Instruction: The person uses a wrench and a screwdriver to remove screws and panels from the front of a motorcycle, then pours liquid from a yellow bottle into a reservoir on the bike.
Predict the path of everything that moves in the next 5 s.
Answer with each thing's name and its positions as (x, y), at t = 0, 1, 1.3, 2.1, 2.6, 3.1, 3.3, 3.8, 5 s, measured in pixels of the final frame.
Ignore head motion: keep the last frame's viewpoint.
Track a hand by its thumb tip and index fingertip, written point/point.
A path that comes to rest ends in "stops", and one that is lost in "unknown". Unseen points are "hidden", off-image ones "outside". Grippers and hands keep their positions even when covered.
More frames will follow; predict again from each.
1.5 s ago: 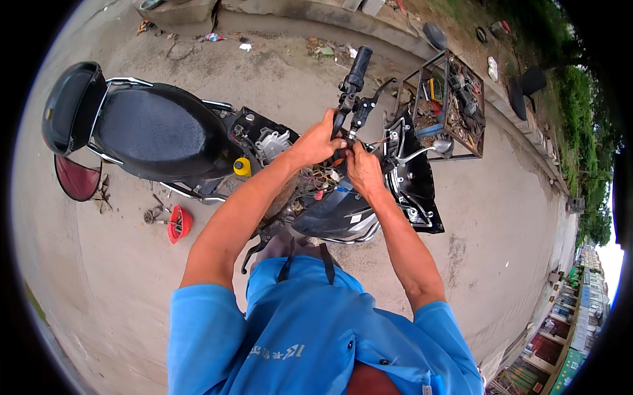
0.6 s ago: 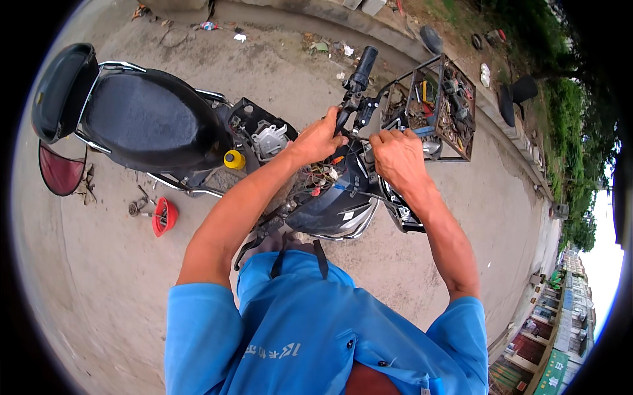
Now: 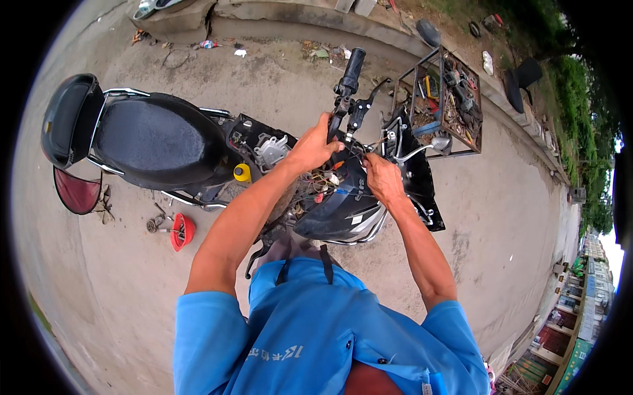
left hand: (342, 145)/(332, 122) (346, 149)/(336, 125) (344, 153)/(335, 143) stops
right hand: (366, 163)/(366, 160) (372, 150)/(376, 153) (375, 155)/(374, 152) (382, 153)/(382, 152) (375, 155)/(375, 154) (370, 161)/(373, 162) (375, 155)/(378, 153) (369, 154)/(371, 153) (369, 150)/(373, 154)

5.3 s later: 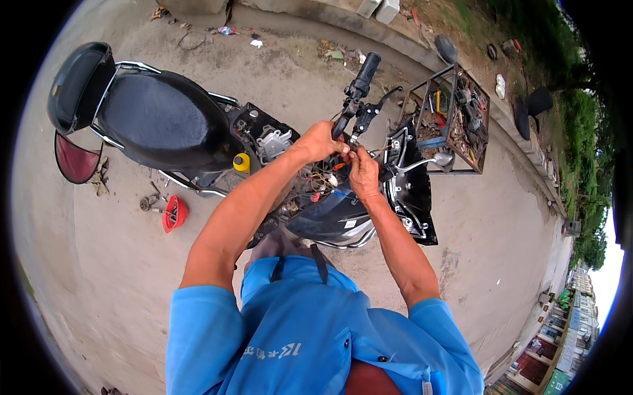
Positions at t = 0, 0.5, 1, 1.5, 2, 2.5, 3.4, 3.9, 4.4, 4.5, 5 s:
right hand: (354, 154)/(354, 156) (375, 155)/(376, 154) (369, 157)/(371, 156) (374, 158)/(380, 159) (375, 144)/(376, 145) (368, 150)/(372, 150) (357, 160)/(361, 160) (373, 156)/(378, 156) (376, 156)/(376, 152) (375, 155)/(375, 151) (359, 155)/(372, 162)

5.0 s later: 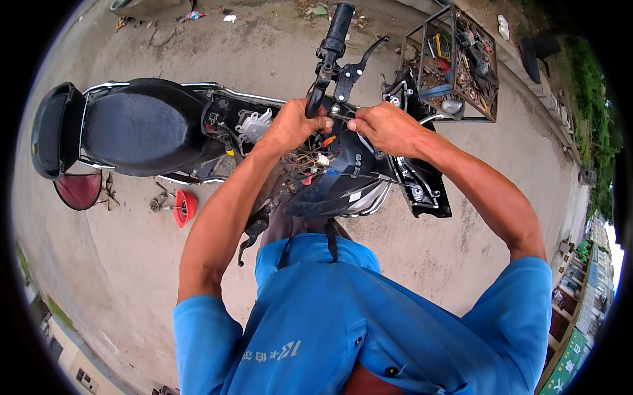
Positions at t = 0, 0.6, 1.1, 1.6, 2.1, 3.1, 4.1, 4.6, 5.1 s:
small metal wrench: (341, 118) (339, 122) (335, 119) (468, 237) (432, 286) (494, 156) hidden hidden hidden
left hand: (331, 121)/(322, 118) (326, 126)/(317, 126) (326, 123)/(319, 121) (331, 105)/(316, 78) (296, 60)/(289, 54) (240, 83)/(234, 83) (309, 130)/(284, 121) (457, 105)/(447, 98) (450, 89)/(440, 80)
right hand: (348, 125)/(366, 129) (347, 129)/(360, 133) (344, 125)/(356, 131) (465, 236)/(457, 233) (432, 286)/(433, 280) (493, 158)/(492, 152) (469, 88)/(475, 79) (474, 76)/(476, 80) (480, 91)/(477, 86)

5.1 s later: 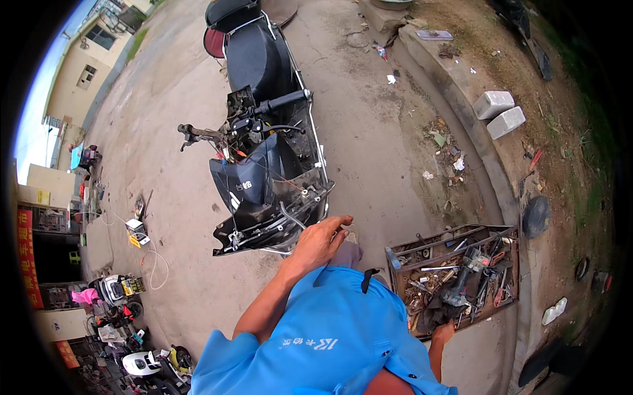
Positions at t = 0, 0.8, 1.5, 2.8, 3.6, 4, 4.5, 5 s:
screwdriver with dark green handle: hidden hidden (286, 114) hidden (217, 26) (202, 82) (199, 109) (205, 123)
left hand: (343, 232)/(348, 220) (288, 159)/(279, 151) (244, 152)/(232, 152) (259, 131)/(246, 148) (254, 162)/(246, 167) (264, 152)/(260, 161) (233, 135)/(231, 136) (241, 142)/(234, 148)
right hand: (445, 324)/(451, 319) (473, 260)/(472, 262) (480, 168)/(483, 174) (307, 160)/(300, 160) (213, 6)/(205, 20) (173, 50)/(179, 65) (162, 83)/(170, 95) (154, 105)/(161, 111)

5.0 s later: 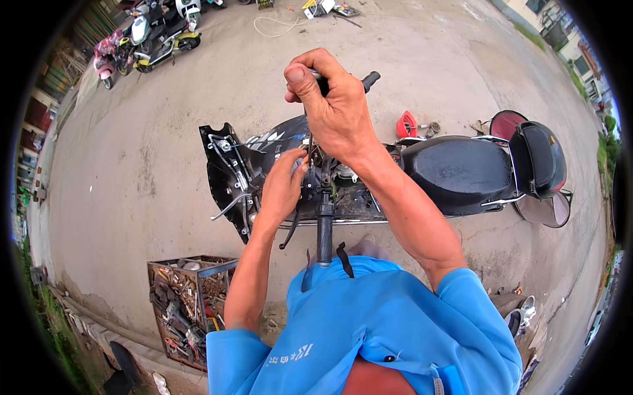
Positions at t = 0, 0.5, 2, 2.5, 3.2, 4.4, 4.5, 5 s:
screwdriver with dark green handle: (312, 133) (321, 108) (323, 115) (310, 111) (317, 108) (320, 131) (318, 132) (316, 152)
left hand: (305, 167)/(304, 156) (308, 183)/(301, 177) (314, 150)/(309, 150) (318, 151)/(311, 147) (319, 157)/(310, 150) (312, 177)/(314, 172) stops
right hand: (283, 75)/(293, 82) (298, 61)/(306, 95) (313, 91)/(317, 65) (303, 99)/(291, 74) (301, 95)/(297, 59) (307, 118)/(307, 83) (306, 119)/(304, 84) (286, 126)/(291, 125)

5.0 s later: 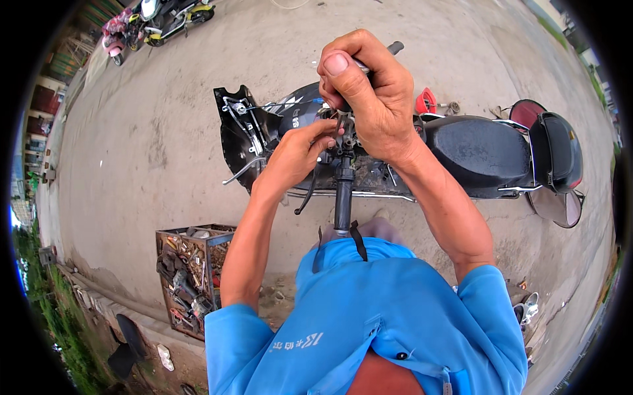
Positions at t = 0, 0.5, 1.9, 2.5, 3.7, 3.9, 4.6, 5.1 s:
screwdriver with dark green handle: (341, 107) (346, 79) (342, 102) (349, 91) (376, 108) (397, 97) (458, 172) (413, 217)
black brake fluid reservoir cover: (330, 138) (330, 138) (330, 138) (330, 138) (330, 138) (330, 138) (330, 138) (357, 176)
left hand: (332, 140)/(337, 129) (339, 127)/(340, 124) (342, 135)/(337, 132) (338, 132)/(333, 126) (328, 149)/(333, 120) (329, 147)/(333, 121) (315, 153)/(325, 120) (354, 190)/(366, 162)
right hand: (316, 64)/(319, 69) (343, 71)/(362, 62) (339, 105)/(331, 73) (354, 65)/(348, 46) (412, 107)/(402, 101) (437, 97)/(432, 86) (473, 192)/(471, 188) (421, 229)/(419, 222)

